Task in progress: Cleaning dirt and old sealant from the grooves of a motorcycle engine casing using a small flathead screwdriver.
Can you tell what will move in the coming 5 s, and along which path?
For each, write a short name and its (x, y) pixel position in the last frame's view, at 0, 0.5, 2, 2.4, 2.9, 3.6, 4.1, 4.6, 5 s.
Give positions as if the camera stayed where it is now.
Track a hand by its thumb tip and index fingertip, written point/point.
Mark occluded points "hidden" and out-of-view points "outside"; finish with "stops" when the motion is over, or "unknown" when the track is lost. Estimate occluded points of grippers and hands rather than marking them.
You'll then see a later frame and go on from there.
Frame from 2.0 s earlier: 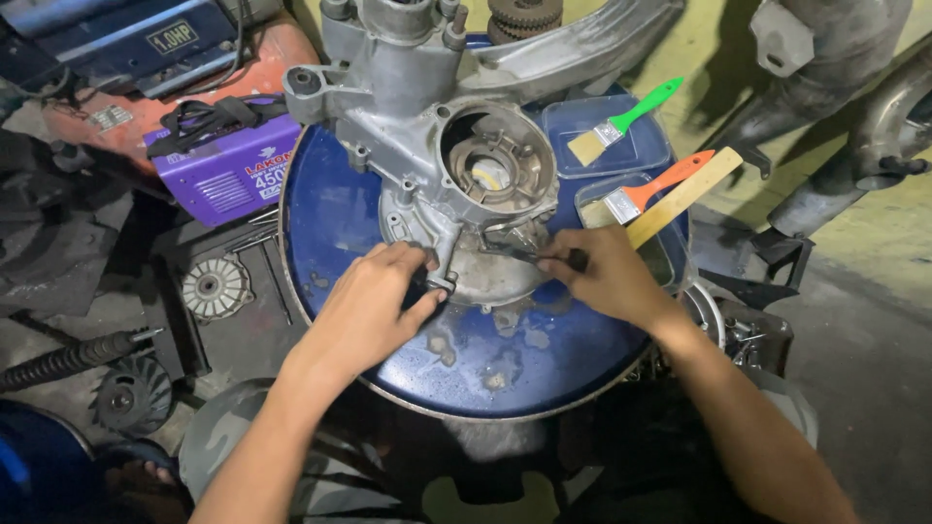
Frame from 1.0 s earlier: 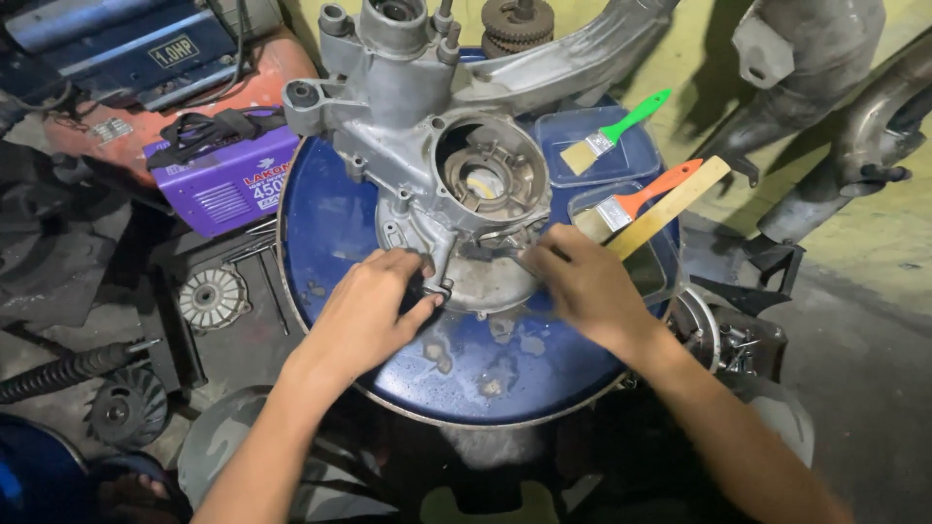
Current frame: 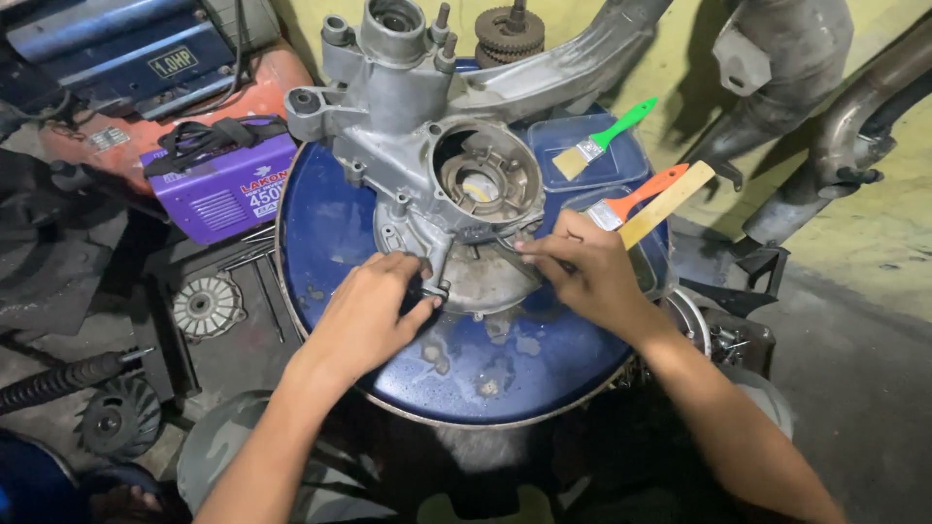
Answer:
small black wire brush: (521, 249) (530, 228) (531, 224) (558, 233) (623, 233) (677, 245) (544, 238) (592, 215) (583, 213)
right hand: (527, 251)/(516, 251) (537, 230)/(523, 220) (546, 228)/(535, 224) (555, 237)/(553, 229) (619, 238)/(618, 228) (692, 259)/(689, 243) (562, 227)/(552, 230) (584, 217)/(575, 201) (591, 218)/(578, 208)

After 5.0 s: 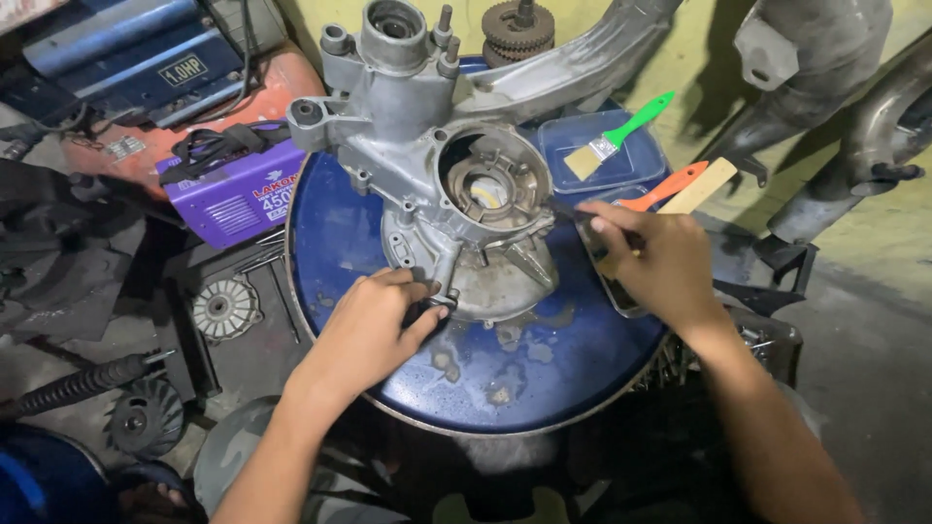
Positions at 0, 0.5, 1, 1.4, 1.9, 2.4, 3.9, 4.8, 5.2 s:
small black wire brush: (594, 220) (563, 239) (587, 211) (583, 205) (589, 197) (565, 210) (575, 205) (576, 204) (589, 194)
right hand: (603, 225)/(589, 214) (567, 246)/(554, 241) (586, 209)/(596, 212) (570, 198)/(608, 210) (575, 198)/(612, 205) (551, 204)/(590, 216) (560, 204)/(603, 214) (560, 198)/(593, 217) (588, 181)/(596, 198)

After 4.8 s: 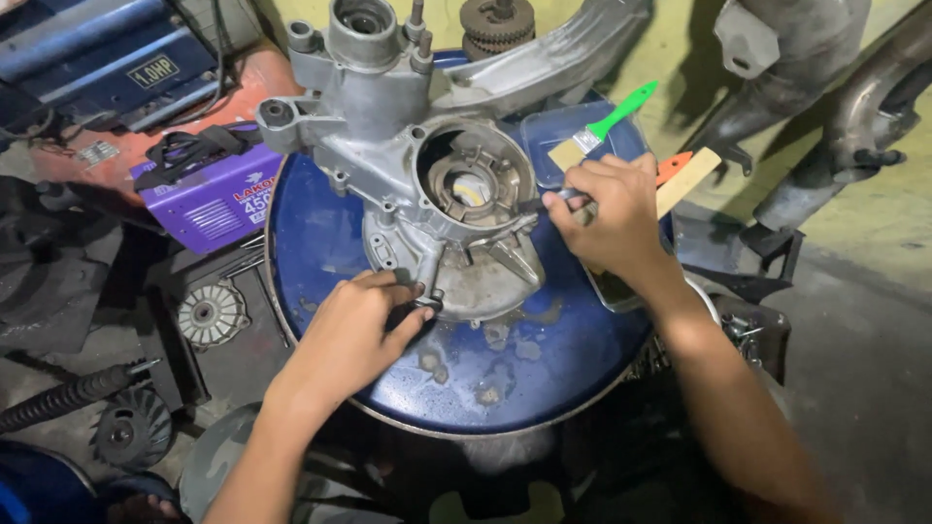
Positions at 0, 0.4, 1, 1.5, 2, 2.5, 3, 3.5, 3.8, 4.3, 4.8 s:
small black wire brush: (559, 199) (572, 189) (560, 199) (557, 200) (543, 213) (529, 223) (523, 220) (522, 225) (575, 197) (572, 213) (533, 221)
right hand: (543, 194)/(577, 212) (571, 175)/(580, 193) (557, 189)/(569, 209) (555, 189)/(566, 202) (545, 204)/(568, 225) (531, 216)/(559, 233) (515, 219)/(547, 230) (517, 226)/(548, 235) (567, 191)/(598, 208) (554, 210)/(586, 225) (532, 217)/(560, 237)

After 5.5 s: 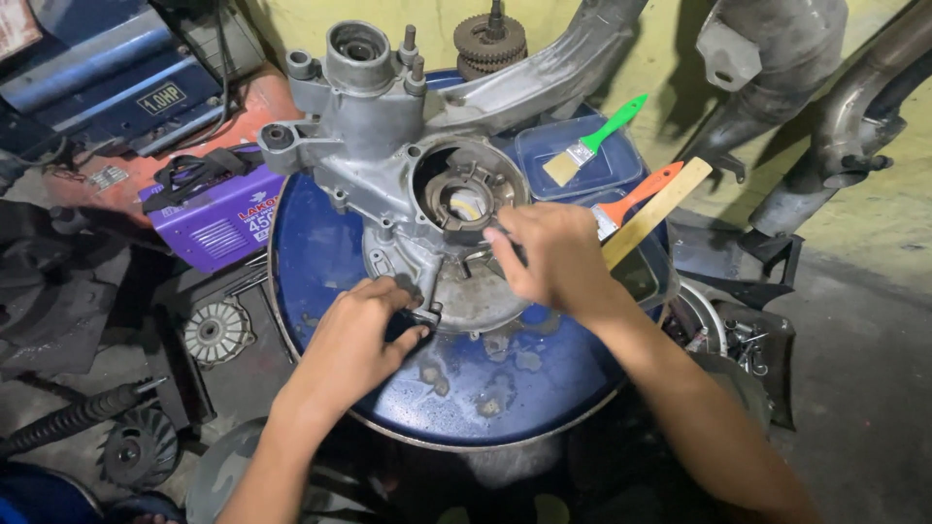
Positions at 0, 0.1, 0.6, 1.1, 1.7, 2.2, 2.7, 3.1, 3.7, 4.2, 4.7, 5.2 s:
small black wire brush: (489, 237) (488, 240) (556, 223) (467, 240) (472, 239) (561, 219) (568, 231) (553, 237) (556, 245) (558, 244) (572, 229) (548, 222)
right hand: (489, 234)/(519, 252) (487, 242)/(513, 260) (545, 218)/(571, 236) (472, 238)/(458, 226) (477, 237)/(457, 224) (555, 215)/(552, 210) (559, 227)/(546, 215) (550, 231)/(541, 223) (547, 244)/(545, 251) (550, 250)/(557, 258) (559, 225)/(551, 217) (547, 216)/(537, 211)

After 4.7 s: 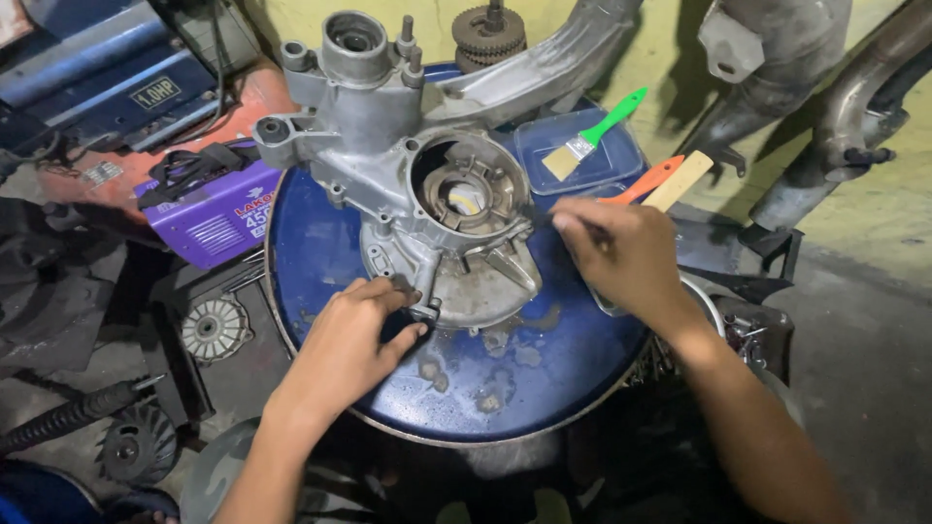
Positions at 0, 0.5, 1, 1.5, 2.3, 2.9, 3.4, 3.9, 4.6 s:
small black wire brush: (572, 224) (548, 217) (540, 221) (560, 214) (558, 216) (558, 213) (555, 228) (578, 233) (579, 230)
right hand: (560, 220)/(551, 212) (547, 211)/(538, 206) (539, 220)/(540, 220) (563, 221)/(551, 205) (561, 222)/(561, 231) (560, 224)/(564, 233) (563, 234)/(564, 245) (584, 238)/(580, 243) (581, 234)/(582, 244)

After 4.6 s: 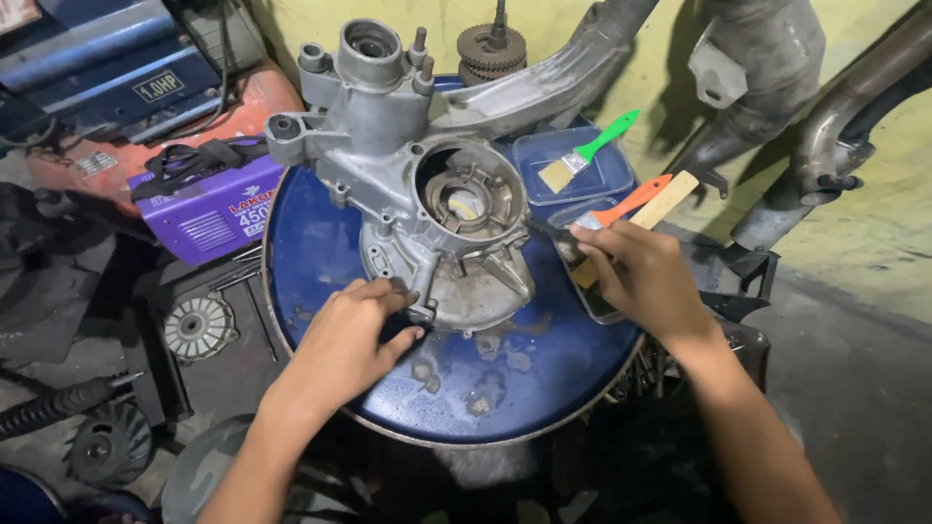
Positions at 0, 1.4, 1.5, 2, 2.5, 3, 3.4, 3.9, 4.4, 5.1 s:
small black wire brush: (574, 239) (646, 286) (644, 282) (608, 233) (565, 230) (568, 225) (565, 226) (566, 226) (565, 251) (554, 233)
right hand: (576, 242)/(576, 252) (661, 299)/(635, 280) (659, 295)/(631, 281) (600, 239)/(592, 226) (562, 235)/(565, 237) (568, 231)/(579, 248) (564, 225)/(572, 239) (562, 227)/(570, 244) (563, 257)/(555, 251) (552, 234)/(555, 246)

